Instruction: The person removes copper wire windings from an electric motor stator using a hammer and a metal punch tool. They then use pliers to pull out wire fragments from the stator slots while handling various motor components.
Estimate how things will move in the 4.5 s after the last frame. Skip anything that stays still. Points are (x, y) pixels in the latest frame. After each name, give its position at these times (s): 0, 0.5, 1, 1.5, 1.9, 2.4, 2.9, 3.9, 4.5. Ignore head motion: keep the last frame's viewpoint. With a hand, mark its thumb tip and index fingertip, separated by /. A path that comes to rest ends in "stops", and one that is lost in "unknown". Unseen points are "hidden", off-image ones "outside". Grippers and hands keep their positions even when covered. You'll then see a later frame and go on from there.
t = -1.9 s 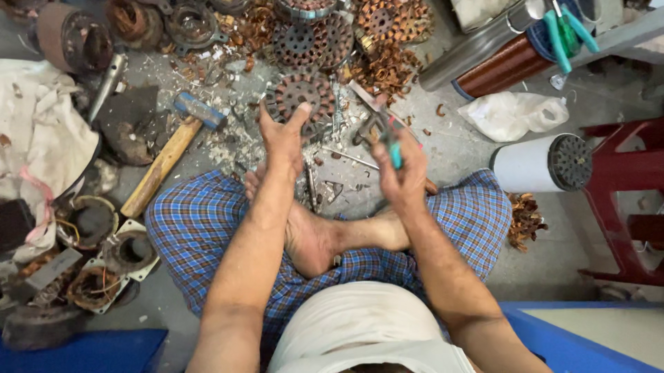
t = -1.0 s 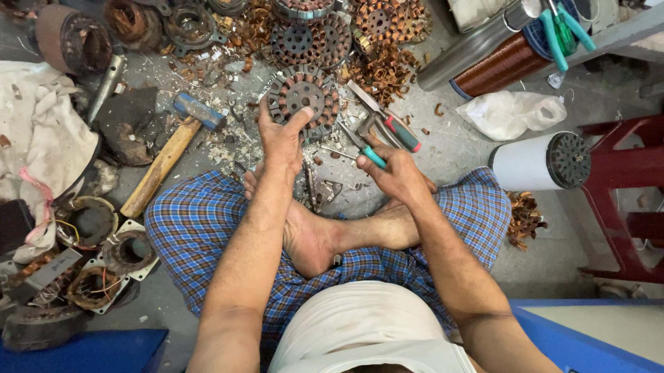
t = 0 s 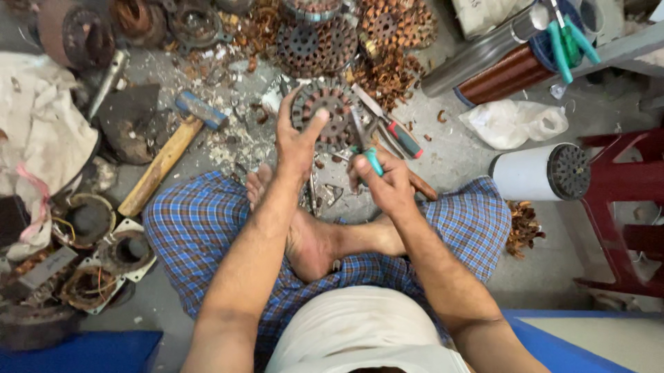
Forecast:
round slotted motor stator: (323, 113) (308, 103) (306, 101) (312, 101) (318, 104) (311, 103) stops
teal-handled needle-nose pliers: (369, 152) (387, 133) (360, 160) (361, 159) (350, 166) (417, 100) (365, 155) (354, 158) (415, 101)
left hand: (328, 115)/(302, 85) (314, 118)/(278, 94) (309, 111)/(279, 94) (313, 111)/(281, 93) (316, 112)/(296, 92) (315, 116)/(276, 95) (311, 109)/(275, 93) (312, 108)/(287, 87) (310, 108)/(284, 92)
right hand: (363, 163)/(358, 172) (381, 141)/(381, 147) (356, 171)/(360, 177) (354, 171)/(362, 177) (361, 165)/(359, 187) (402, 115)/(400, 120) (362, 168)/(362, 172) (348, 165)/(349, 182) (404, 108)/(410, 126)

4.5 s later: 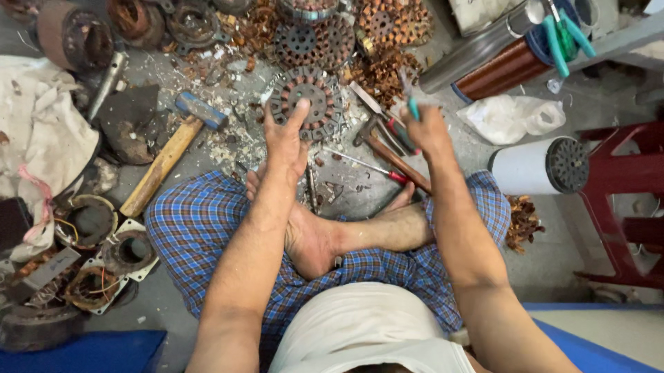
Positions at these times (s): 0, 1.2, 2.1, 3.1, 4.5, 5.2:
round slotted motor stator: (306, 103) (316, 105) (312, 108) (314, 110) (326, 110) (328, 113)
teal-handled needle-nose pliers: (411, 100) (425, 97) (370, 150) (427, 94) (356, 168) (361, 159)
left hand: (307, 107)/(281, 92) (318, 115)/(288, 93) (317, 112)/(285, 93) (319, 119)/(287, 96) (323, 115)/(299, 94) (329, 114)/(296, 95)
right hand: (400, 107)/(406, 125) (412, 106)/(413, 103) (365, 166)/(371, 167) (413, 110)/(417, 117) (368, 164)/(362, 188) (354, 168)/(362, 179)

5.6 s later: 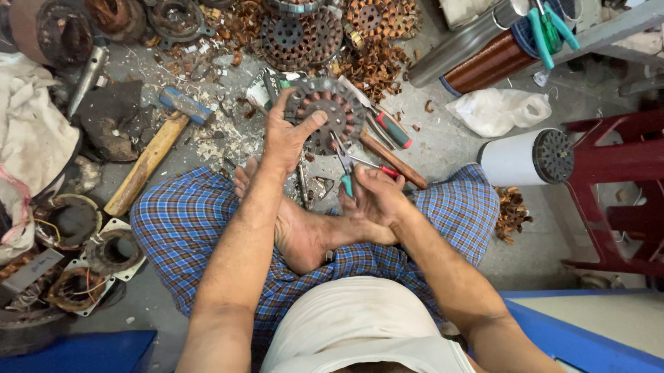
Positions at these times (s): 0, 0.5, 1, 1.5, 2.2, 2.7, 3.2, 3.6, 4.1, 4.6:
round slotted motor stator: (324, 115) (325, 117) (308, 104) (304, 102) (314, 107) (319, 111) (310, 102) (302, 97) (308, 104) (315, 108)
teal-handled needle-nose pliers: (345, 172) (331, 186) (422, 97) (366, 144) (353, 155) (346, 164) (427, 106) (388, 127) (364, 148) (345, 161)
left hand: (325, 119)/(312, 96) (337, 121)/(320, 108) (310, 109)/(280, 91) (309, 106)/(280, 84) (318, 113)/(291, 86) (320, 117)/(303, 85) (312, 109)/(278, 86) (308, 105)/(275, 82) (312, 108)/(287, 84) (312, 113)/(301, 86)
right hand: (362, 168)/(353, 193) (329, 197)/(343, 193) (414, 118)/(420, 109) (364, 156)/(366, 159) (348, 159)/(353, 173) (351, 163)/(345, 184) (407, 122)/(405, 122) (384, 136)/(384, 138) (356, 161)/(361, 165) (363, 157)/(356, 179)

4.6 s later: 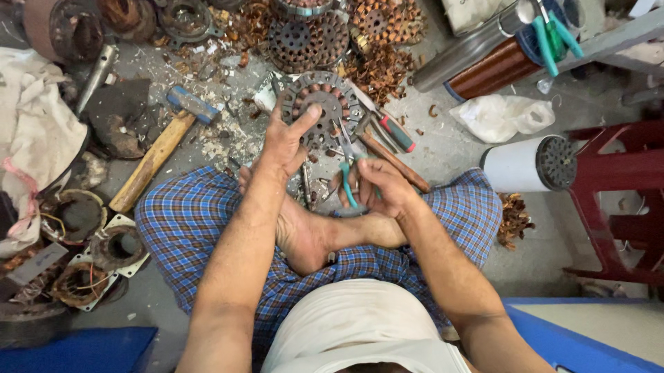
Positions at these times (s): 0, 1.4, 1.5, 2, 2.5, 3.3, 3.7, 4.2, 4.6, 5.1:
round slotted motor stator: (320, 109) (309, 109) (305, 113) (301, 107) (316, 107) (299, 103) (304, 106) (314, 106) (314, 109) (323, 116)
teal-handled needle-nose pliers: (349, 163) (421, 85) (410, 101) (363, 153) (351, 156) (405, 120) (363, 152) (359, 158) (347, 165) (349, 174)
left hand: (316, 114)/(306, 87) (309, 117)/(282, 87) (307, 113)/(279, 89) (308, 106)/(285, 86) (321, 110)/(301, 88) (304, 107)/(278, 84) (311, 107)/(293, 85) (318, 114)/(294, 85) (318, 111)/(303, 90) (323, 119)/(313, 93)
right hand: (366, 158)/(359, 180) (423, 108)/(425, 89) (412, 118)/(415, 100) (358, 165)/(358, 167) (346, 163)/(350, 179) (397, 130)/(402, 135) (358, 163)/(359, 170) (356, 163)/(359, 177) (354, 161)/(353, 182) (363, 164)/(354, 193)

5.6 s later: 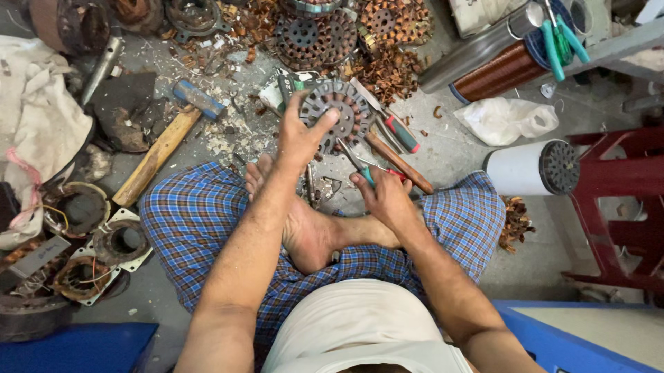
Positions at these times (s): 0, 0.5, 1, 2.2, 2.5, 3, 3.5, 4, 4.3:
round slotted motor stator: (335, 114) (332, 117) (312, 106) (315, 110) (319, 109) (311, 102) (306, 101) (317, 101) (322, 106)
teal-handled needle-nose pliers: (362, 169) (361, 167) (439, 98) (355, 155) (353, 182) (424, 102) (359, 153) (348, 165) (352, 155)
left hand: (336, 114)/(315, 93) (339, 119)/(320, 95) (313, 108)/(298, 97) (322, 111)/(306, 94) (318, 108)/(307, 91) (313, 106)/(296, 89) (313, 103)/(295, 89) (317, 102)/(306, 94) (321, 106)/(310, 98)
right hand: (354, 176)/(371, 182) (353, 174)/(360, 186) (426, 114)/(432, 109) (350, 165)/(356, 172) (354, 170)/(352, 192) (415, 106)/(422, 111) (357, 165)/(357, 167) (362, 154)/(352, 180) (343, 164)/(350, 174)

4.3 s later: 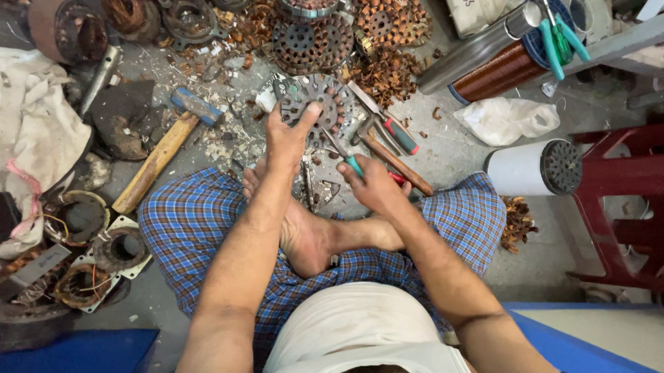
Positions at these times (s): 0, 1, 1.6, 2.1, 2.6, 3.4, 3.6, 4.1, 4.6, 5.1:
round slotted motor stator: (316, 109) (294, 105) (304, 108) (319, 113) (307, 106) (301, 109) (302, 109) (314, 109) (329, 118) (336, 119)
teal-handled needle-nose pliers: (348, 157) (400, 122) (352, 156) (341, 163) (373, 147) (353, 155) (356, 155) (347, 161) (346, 172) (357, 173)
left hand: (315, 108)/(304, 101) (291, 102)/(283, 96) (306, 108)/(290, 98) (316, 115)/(306, 101) (309, 106)/(285, 101) (302, 105)/(291, 99) (302, 105)/(289, 100) (313, 107)/(306, 101) (323, 117)/(316, 105) (337, 123)/(326, 114)
right hand: (339, 167)/(346, 176) (393, 132)/(397, 133) (346, 166)/(349, 171) (351, 161)/(342, 183) (363, 160)/(358, 159) (352, 164)/(353, 169) (352, 165)/(354, 171) (346, 163)/(348, 179) (362, 158)/(353, 197) (348, 183)/(358, 194)

